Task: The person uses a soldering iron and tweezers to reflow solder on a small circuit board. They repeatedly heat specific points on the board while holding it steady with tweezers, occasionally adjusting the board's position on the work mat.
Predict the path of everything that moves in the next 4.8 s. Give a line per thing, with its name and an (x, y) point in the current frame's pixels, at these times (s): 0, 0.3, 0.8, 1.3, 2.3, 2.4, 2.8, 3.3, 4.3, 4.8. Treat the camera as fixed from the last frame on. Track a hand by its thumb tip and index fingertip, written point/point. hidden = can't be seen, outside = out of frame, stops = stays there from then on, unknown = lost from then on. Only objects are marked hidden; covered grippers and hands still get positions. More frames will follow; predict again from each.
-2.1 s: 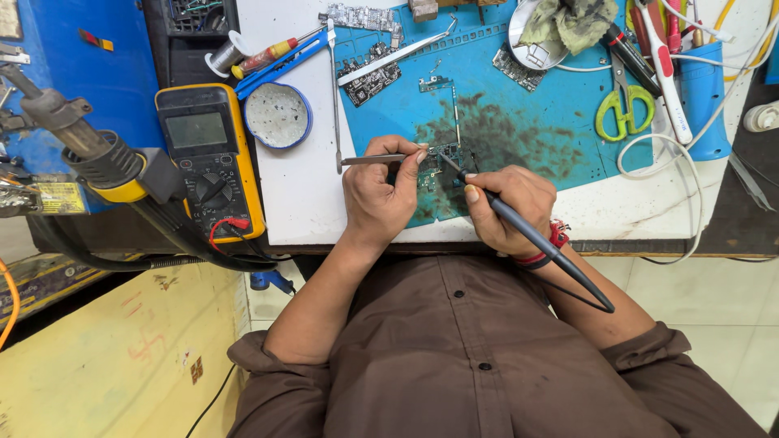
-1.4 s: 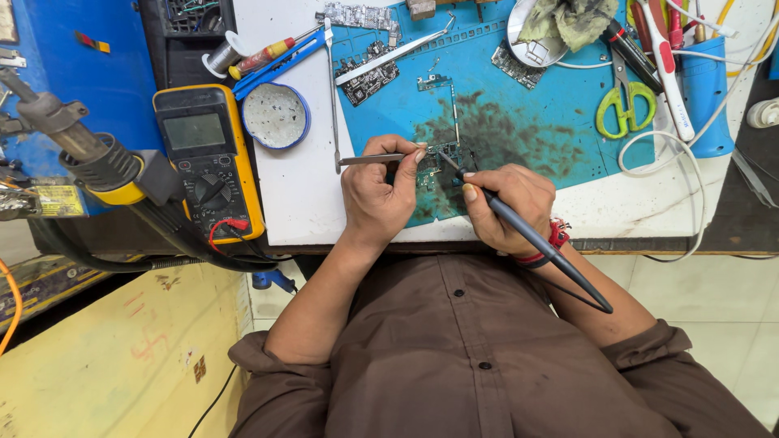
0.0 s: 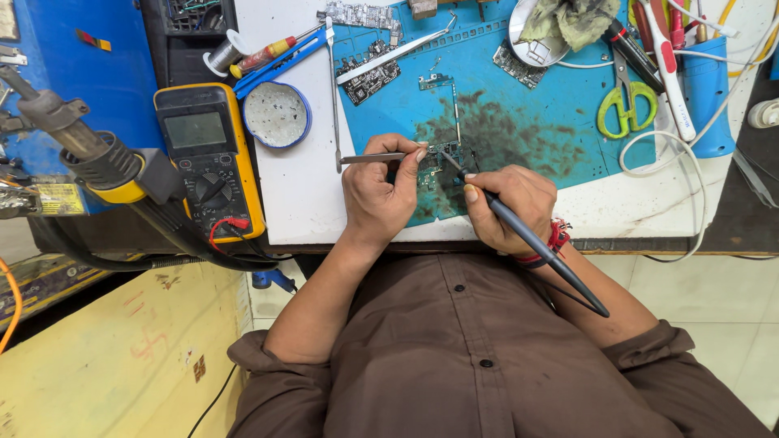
soldering iron with dark blue-grey handle: (506, 215) (506, 217) (506, 217) (485, 172) (514, 190) (515, 190) (508, 199) stops
dark metal tweezers: (383, 157) (383, 158) (383, 157) (362, 157) (367, 160) (368, 160) stops
left hand: (420, 149)/(414, 149) (419, 150)/(413, 148) (419, 149)/(414, 147) (404, 148)/(394, 142) (407, 147)/(399, 147) stops
right hand: (470, 183)/(475, 179) (468, 185)/(475, 181) (472, 185)/(476, 182) (432, 187)/(473, 138) (469, 167)/(481, 150) (472, 166)/(479, 160) (467, 170)/(475, 171) stops

